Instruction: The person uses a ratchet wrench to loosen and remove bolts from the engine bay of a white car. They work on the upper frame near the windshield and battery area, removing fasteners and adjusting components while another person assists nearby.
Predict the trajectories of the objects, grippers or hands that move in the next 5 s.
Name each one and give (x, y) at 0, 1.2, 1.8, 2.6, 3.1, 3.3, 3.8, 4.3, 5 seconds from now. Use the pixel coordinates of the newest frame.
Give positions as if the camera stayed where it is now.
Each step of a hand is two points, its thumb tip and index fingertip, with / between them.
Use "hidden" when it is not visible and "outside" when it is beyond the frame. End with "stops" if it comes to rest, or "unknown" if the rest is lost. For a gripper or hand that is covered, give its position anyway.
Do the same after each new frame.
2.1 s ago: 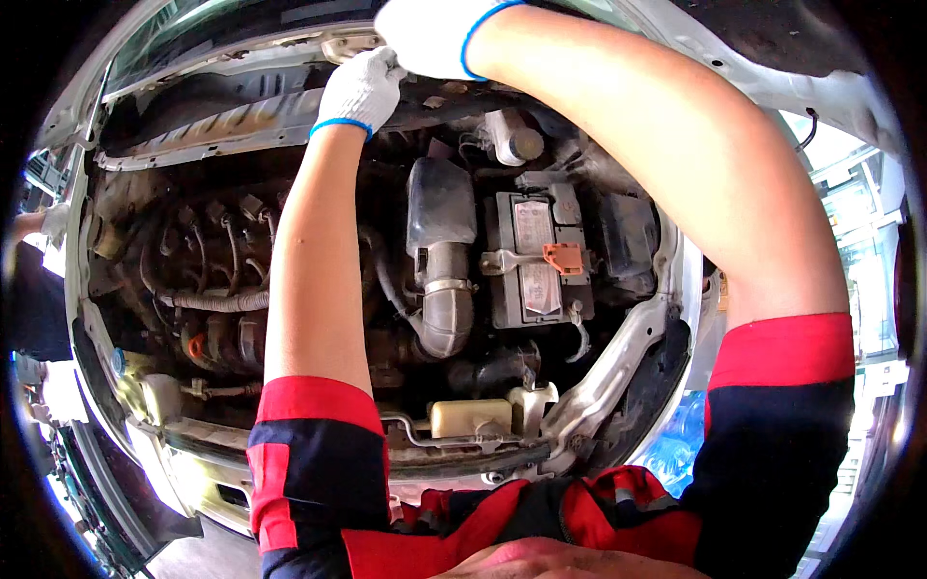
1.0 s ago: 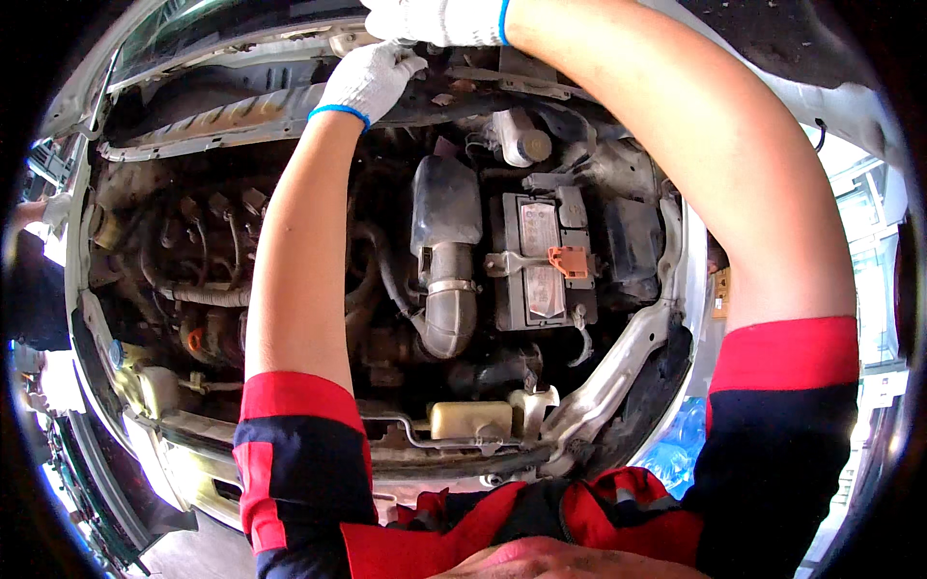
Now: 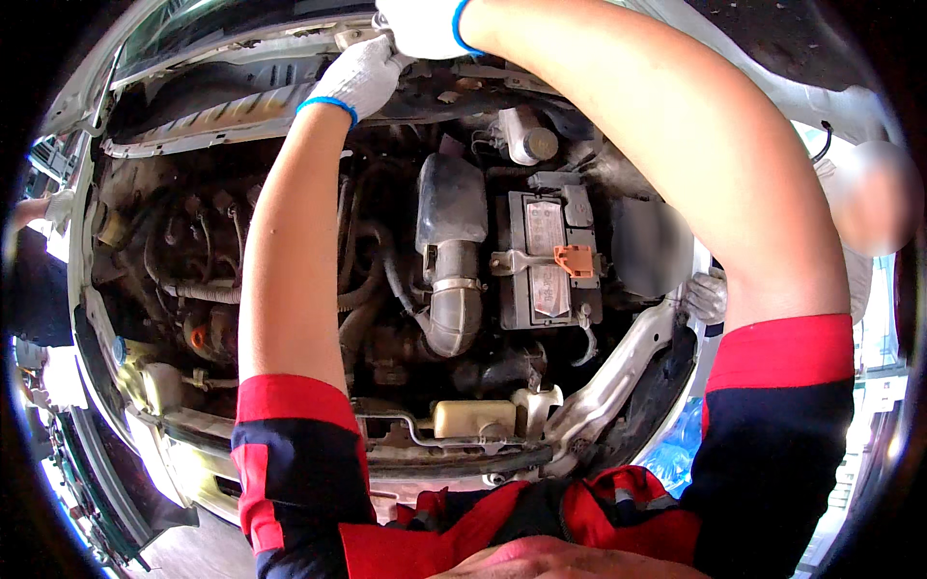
ratchet wrench with extension: (382, 25) (351, 18) (421, 19) (367, 439) (432, 519) (422, 530) (311, 522) (414, 540) (433, 547)
metal wiper linkage and motor assembly: (478, 69) (478, 69) (478, 69) (478, 69) (478, 69) (478, 69) (478, 69) (504, 62) (523, 92)
left hand: (400, 57)/(387, 65) (382, 68)/(385, 49) (415, 45)/(408, 41) (480, 331)/(494, 312) (499, 418)/(536, 417) (468, 427)/(510, 422) (353, 439)/(391, 444) (410, 445)/(418, 446) (417, 448)/(426, 449)
right hand: (405, 27)/(418, 23) (356, 30)/(374, 30) (404, 39)/(425, 29) (514, 356)/(518, 328) (532, 474)/(535, 456) (519, 484)/(515, 457) (559, 176)/(562, 161) (530, 88)/(540, 62) (549, 112)/(561, 92)

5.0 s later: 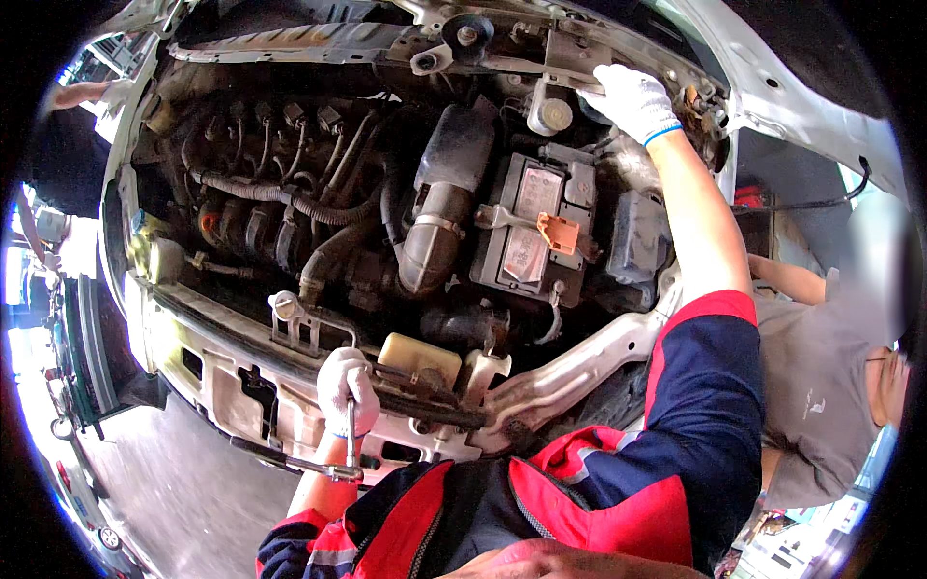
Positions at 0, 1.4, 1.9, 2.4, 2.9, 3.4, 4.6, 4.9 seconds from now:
ratchet wrench with extension: (336, 466) (329, 441) (329, 440) (326, 437) (328, 435) (328, 442) stops
metal wiper linkage and motor assembly: (558, 65) (549, 263) (487, 292) (485, 299) (543, 316) (576, 316) (602, 314) (595, 311)
left hand: (357, 367)/(366, 371) (351, 346)/(363, 347) (352, 347)/(362, 347) (352, 345)/(364, 347) (353, 345)/(364, 345) (349, 342)/(362, 341) stops
right hand: (583, 92)/(602, 77) (584, 327)/(622, 321) (492, 340)/(528, 336) (478, 343)/(489, 334) (561, 359)/(565, 351) (594, 353)/(602, 342) (621, 350)/(621, 342) (613, 348)/(616, 341)

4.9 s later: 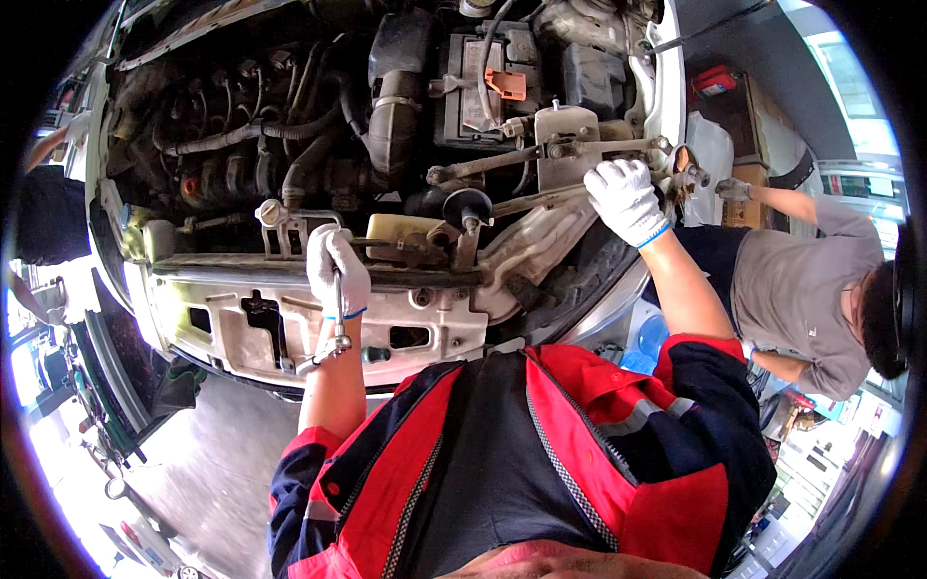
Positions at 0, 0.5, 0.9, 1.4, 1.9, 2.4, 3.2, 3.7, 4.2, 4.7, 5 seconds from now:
ratchet wrench with extension: (336, 343) (339, 344) (338, 345) (341, 360) (348, 361) (353, 361) (355, 360) (356, 360) (351, 366) (348, 356) (346, 356)
black wiring cable: (485, 61) (485, 61) (485, 61) (485, 61) (484, 44) (500, 58) (496, 41) (490, 37) (483, 34) stops
left hand: (329, 237)/(343, 233) (332, 236)/(342, 230) (334, 239)/(344, 239) (336, 248)/(346, 245) (341, 251)/(348, 246) (344, 248)/(353, 247) (349, 246)/(356, 245) (348, 248)/(354, 244) (339, 253)/(346, 248) stops
right hand: (596, 194)/(595, 184) (593, 191)/(593, 180) (599, 195)/(596, 174) (610, 147)/(612, 139) outside (544, 1)/outside outside (553, 0)/outside (552, 4)/(558, 3) (541, 6)/(532, 2) (539, 4)/(531, 2)

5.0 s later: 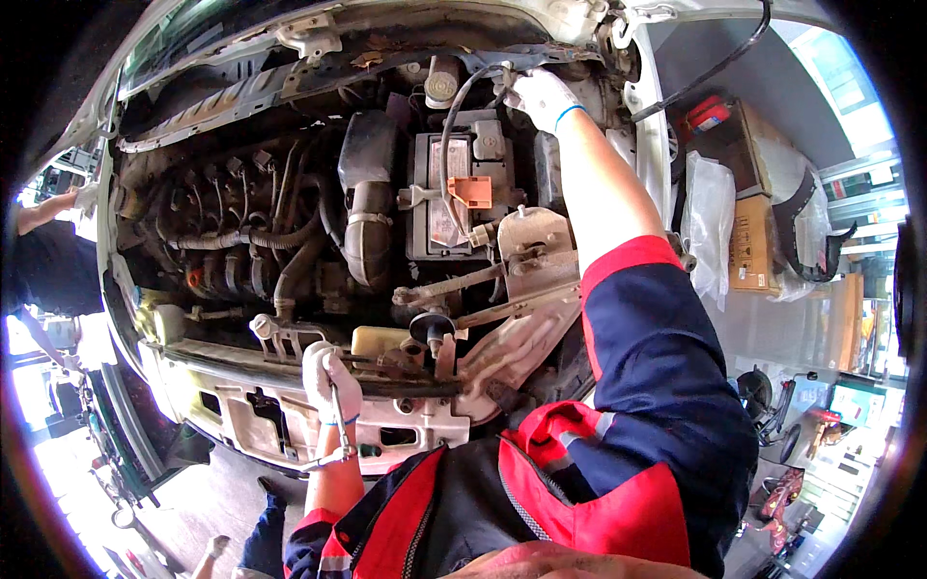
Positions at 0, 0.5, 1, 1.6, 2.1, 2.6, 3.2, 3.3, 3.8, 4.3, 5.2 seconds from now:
ratchet wrench with extension: (340, 452) (330, 451) (465, 113) (513, 147) (515, 147) (516, 143) (515, 144) (513, 143) (507, 145) (518, 144) (524, 137)
black wiring cable: (452, 116) (456, 111) (437, 154) (434, 151) (437, 149) (437, 148) (444, 144) (443, 144) (444, 144) (453, 143) (452, 140)
left hand: (328, 357)/(334, 354) (322, 336)/(329, 335) (488, 61)/(479, 57) (478, 83)/(476, 69) (493, 79)/(478, 68) (494, 69)/(476, 69) (489, 67)/(484, 62) (485, 67)/(482, 61) (483, 70)/(480, 68) (489, 71)/(486, 70) (490, 65)/(486, 62)
right hand: (511, 77)/(503, 76) (515, 82)/(511, 91) (493, 82)/(491, 92) (503, 80)/(505, 85) (502, 77)/(502, 88) (499, 74)/(501, 80) (505, 86)/(491, 77) (502, 90)/(490, 84) (532, 120)/(530, 118) (540, 131)/(538, 128) (533, 124)/(531, 123)

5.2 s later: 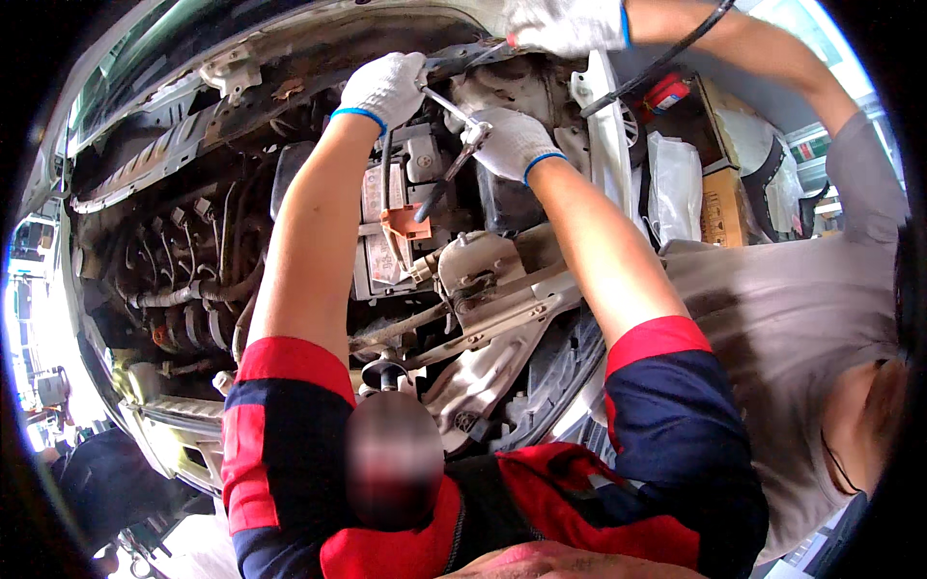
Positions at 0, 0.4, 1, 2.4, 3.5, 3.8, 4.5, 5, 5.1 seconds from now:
ratchet wrench with extension: (463, 148) (454, 144) (405, 190) (657, 457) (700, 429) (738, 409) (686, 96) (559, 11) (556, 5)
black wiring cable: (387, 162) (381, 163) (385, 131) stops
left hand: (418, 74)/(415, 71) (401, 82)/(401, 74) (356, 108)/(351, 101) (532, 471)/(544, 468) (607, 462)/(617, 438) (565, 496)/(589, 492) (493, 365)/(492, 353) stops
right hand: (470, 133)/(470, 131) (473, 136)/(474, 134) (456, 116)/(459, 107) (675, 455)/(671, 445) (724, 410)/(726, 407) (770, 399)/(765, 399) (695, 85)/(680, 78) (557, 16)/(558, 25) (557, 12)/(559, 23)

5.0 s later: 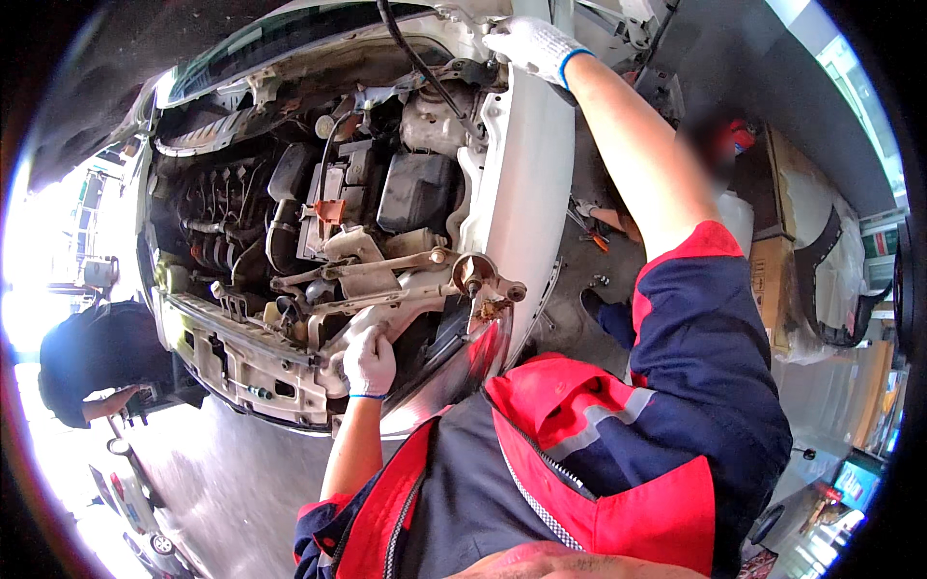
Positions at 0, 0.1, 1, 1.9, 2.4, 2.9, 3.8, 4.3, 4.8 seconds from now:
ratchet wrench with extension: (495, 35) (494, 29) (482, 35) (512, 70) (517, 70) (514, 38) (503, 34) (506, 32) (495, 38)
right hand: (483, 41)/(504, 48) (487, 36)/(506, 46) (467, 45)/(489, 45) (483, 41)/(496, 51) (484, 39)/(491, 46) (507, 50)/(521, 56) (509, 47)/(520, 48) (514, 35)/(522, 37) (508, 40)/(514, 38)

